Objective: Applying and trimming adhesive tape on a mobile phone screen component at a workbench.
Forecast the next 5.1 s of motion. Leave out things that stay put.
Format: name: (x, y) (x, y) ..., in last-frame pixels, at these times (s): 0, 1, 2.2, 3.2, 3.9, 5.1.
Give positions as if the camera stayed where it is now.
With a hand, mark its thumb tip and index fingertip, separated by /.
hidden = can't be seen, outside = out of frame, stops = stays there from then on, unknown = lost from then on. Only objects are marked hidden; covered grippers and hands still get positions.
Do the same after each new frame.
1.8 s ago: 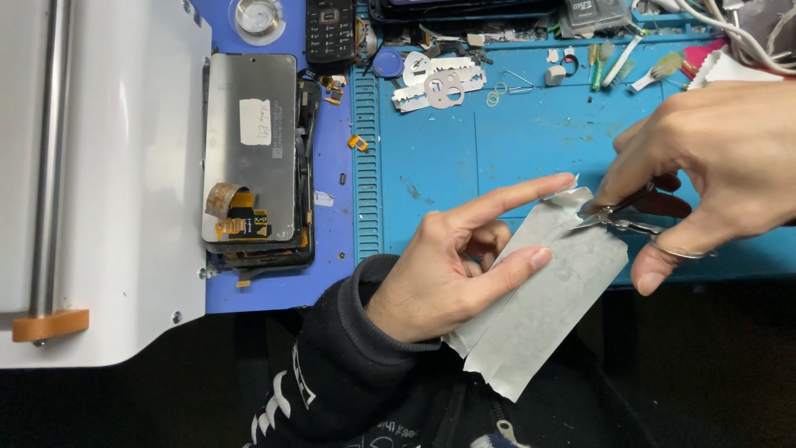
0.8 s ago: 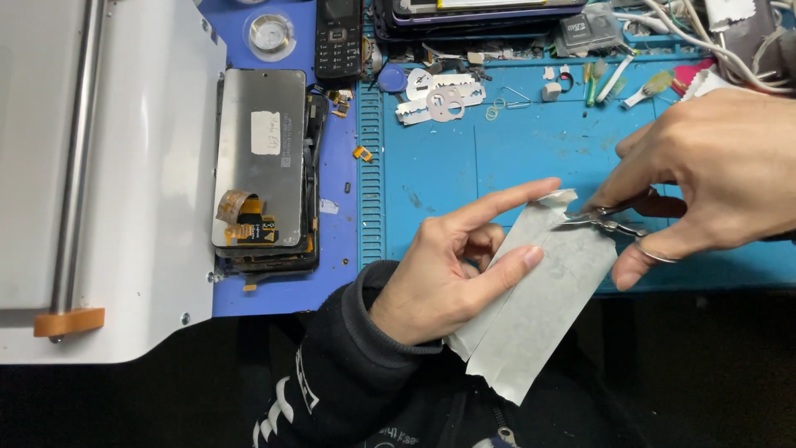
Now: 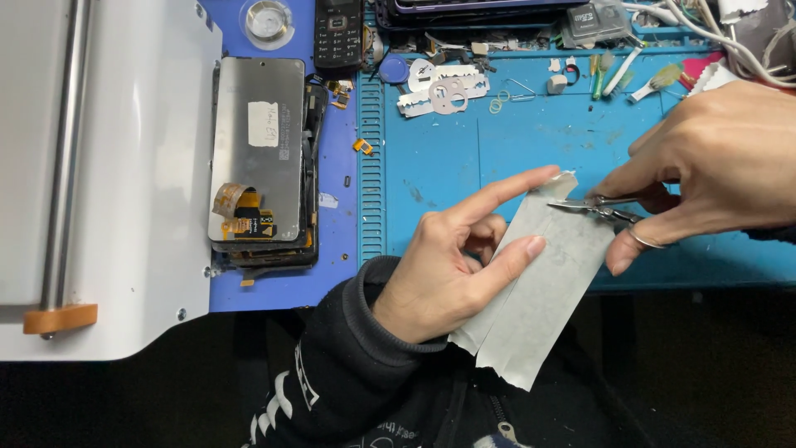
small metal scissors: (603, 209) (621, 182) (592, 191) (588, 190) stops
left hand: (538, 251)/(549, 171) (537, 252)/(538, 176) (540, 239)/(550, 191) (535, 239)/(544, 190) (539, 248)/(551, 192) (538, 252)/(554, 197)
right hand: (633, 265)/(593, 211) (649, 243)/(612, 194) (606, 260)/(571, 181) (611, 250)/(585, 185) (613, 265)/(581, 190) (615, 267)/(589, 203)

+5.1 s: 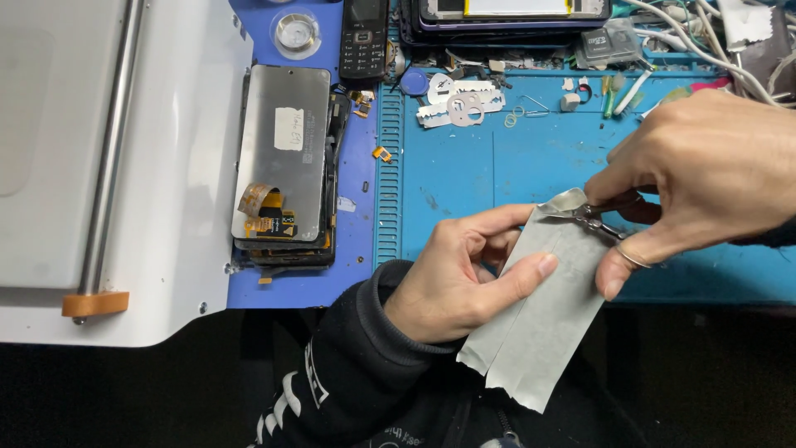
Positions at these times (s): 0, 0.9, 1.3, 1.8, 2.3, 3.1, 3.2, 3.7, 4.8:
tape-covered phone screen: (539, 302) (541, 308) (537, 312) (539, 313) (544, 315) (537, 312) stops
small metal scissors: (592, 217) (603, 226) (598, 225) (602, 223) (604, 217) (597, 219) (595, 219) (624, 205) (592, 223)
left hand: (550, 268)/(564, 216) (554, 272)/(566, 237) (551, 277)/(567, 234) (555, 274)/(573, 232) (560, 270)/(581, 223) (549, 269)/(567, 219) (550, 271)/(568, 220) (545, 261)/(569, 219) (549, 270)/(567, 234)
right hand: (624, 287)/(596, 225) (636, 293)/(616, 231) (630, 292)/(595, 230) (622, 288)/(591, 227) (628, 287)/(593, 232) (623, 281)/(598, 234) (624, 282)/(596, 235) (649, 272)/(633, 232) (614, 284)/(598, 234)

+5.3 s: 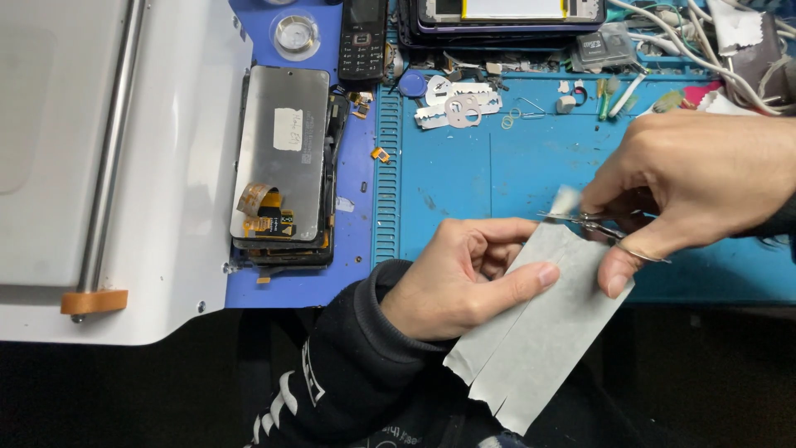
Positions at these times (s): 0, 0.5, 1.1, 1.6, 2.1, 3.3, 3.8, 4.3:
tape-covered phone screen: (537, 325) (535, 321) (535, 322) (536, 323) (533, 289) (565, 230) stops
small metal scissors: (592, 223) (599, 225) (590, 229) (593, 226) (653, 174) (670, 261) (747, 298) outside
small scrap of masking tape: (565, 203) (565, 204) (561, 209) (566, 209) (613, 153) (543, 219) (538, 218) (548, 224)
left hand: (550, 276)/(568, 243) (551, 273)/(573, 240) (553, 281)/(573, 245) (553, 284)/(571, 252) (539, 249)/(556, 210) (544, 231)/(547, 216) (540, 232)/(554, 190) (541, 235)/(531, 169)
right hand: (620, 283)/(622, 249) (631, 290)/(608, 243) (627, 296)/(602, 246) (634, 286)/(603, 247) (670, 237)/(639, 197) (635, 230)/(612, 191) (653, 276)/(643, 168) (632, 231)/(645, 191)

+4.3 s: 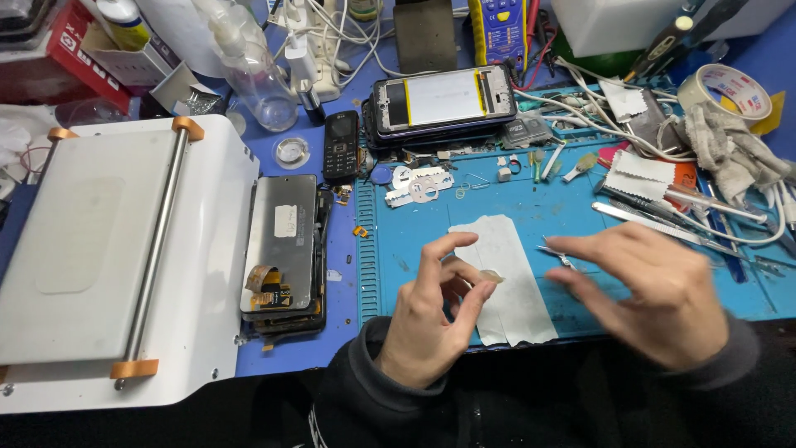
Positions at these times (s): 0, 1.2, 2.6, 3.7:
small scrap of masking tape: (491, 276) (521, 302) (501, 290) (504, 298)
left hand: (490, 286)/(467, 236) (515, 313)/(506, 297) (485, 295)/(502, 271) (496, 305)/(507, 293)
right hand: (564, 273)/(562, 240) (540, 302)/(532, 287) (511, 294)/(516, 277) (508, 301)/(517, 299)

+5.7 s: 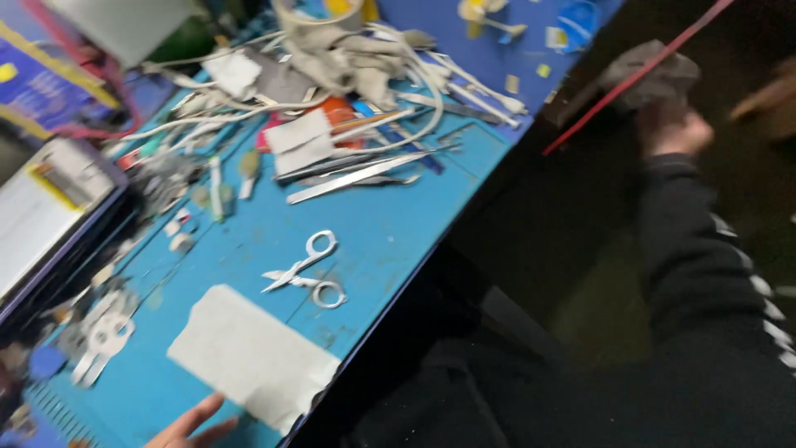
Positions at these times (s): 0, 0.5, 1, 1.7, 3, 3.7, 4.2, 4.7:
tape-covered phone screen: (252, 357) (252, 357) (252, 357) (252, 357) (156, 359) (271, 326) (258, 358) (257, 361)
small metal scissors: (300, 274) (300, 274) (300, 274) (300, 274) (300, 274) (300, 274) (300, 274) (307, 251)
right hand: (668, 106)/(664, 105) (660, 169)/(665, 182) (544, 256)/(553, 249) (407, 262)/(403, 263) (299, 367)/(278, 351) (273, 315)/(263, 303) (294, 234)/(292, 227) (316, 273)/(292, 251)

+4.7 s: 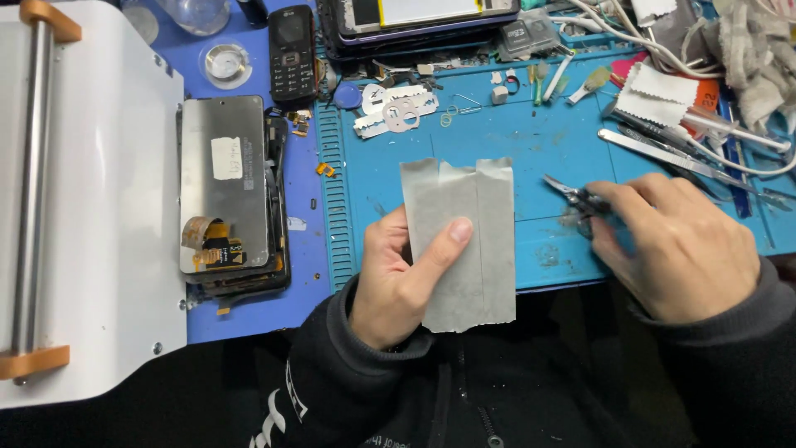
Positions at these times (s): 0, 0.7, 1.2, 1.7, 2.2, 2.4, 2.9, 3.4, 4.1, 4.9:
tape-covered phone screen: (463, 245) (463, 249) (474, 263) (472, 262) (458, 252) (458, 249) (465, 253) (458, 248) (461, 252) (470, 257)
small metal scissors: (580, 199) (599, 225) (556, 217) (543, 206) (544, 200) (529, 213) (521, 222) (541, 224) (520, 227) (524, 228)
left hand: (459, 227)/(476, 207) (462, 239)/(472, 212) (475, 247)/(486, 211) (475, 247)/(487, 205) (458, 229)/(461, 178) (457, 227)/(456, 174) (467, 231)/(462, 180) (459, 223)/(452, 164) (461, 229)/(455, 180) (466, 233)/(457, 187)
right hand: (589, 228)/(593, 193) (594, 265)/(594, 214) (565, 275)/(556, 216) (547, 255)/(549, 195) (520, 257)/(545, 198) (515, 258)/(539, 214) (497, 271)/(532, 226) (512, 273)/(549, 220) (499, 281)/(525, 220) (501, 278)/(538, 230)

